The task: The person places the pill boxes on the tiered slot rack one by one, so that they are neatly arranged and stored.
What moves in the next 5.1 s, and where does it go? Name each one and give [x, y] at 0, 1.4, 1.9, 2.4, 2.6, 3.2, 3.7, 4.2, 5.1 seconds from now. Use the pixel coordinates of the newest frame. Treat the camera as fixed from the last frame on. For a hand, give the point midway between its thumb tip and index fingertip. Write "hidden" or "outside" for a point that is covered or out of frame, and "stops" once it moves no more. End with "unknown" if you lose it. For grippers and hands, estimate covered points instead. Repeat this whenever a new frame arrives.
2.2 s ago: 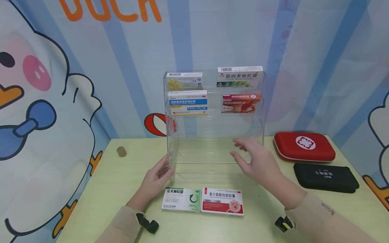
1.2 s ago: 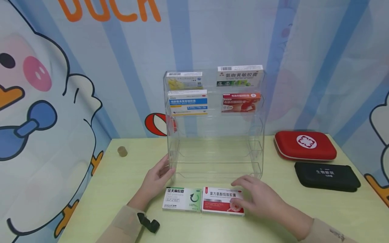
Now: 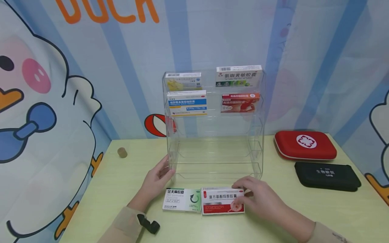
red and white pill box: [223, 201] [207, 125] [200, 125] [196, 127] [193, 127] stops
right hand: [229, 189] [220, 125] [213, 124] [208, 126] [206, 126] [204, 126] [207, 128] [202, 143] [195, 181]

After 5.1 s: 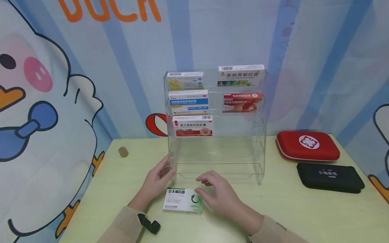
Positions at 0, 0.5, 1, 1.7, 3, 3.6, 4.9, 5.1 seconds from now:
green and white pill box: [183, 200] [183, 200] [183, 200] [186, 201] [211, 161] [240, 123] stops
right hand: [196, 181] [196, 188] [194, 193] [197, 192] [222, 156] [247, 124] stops

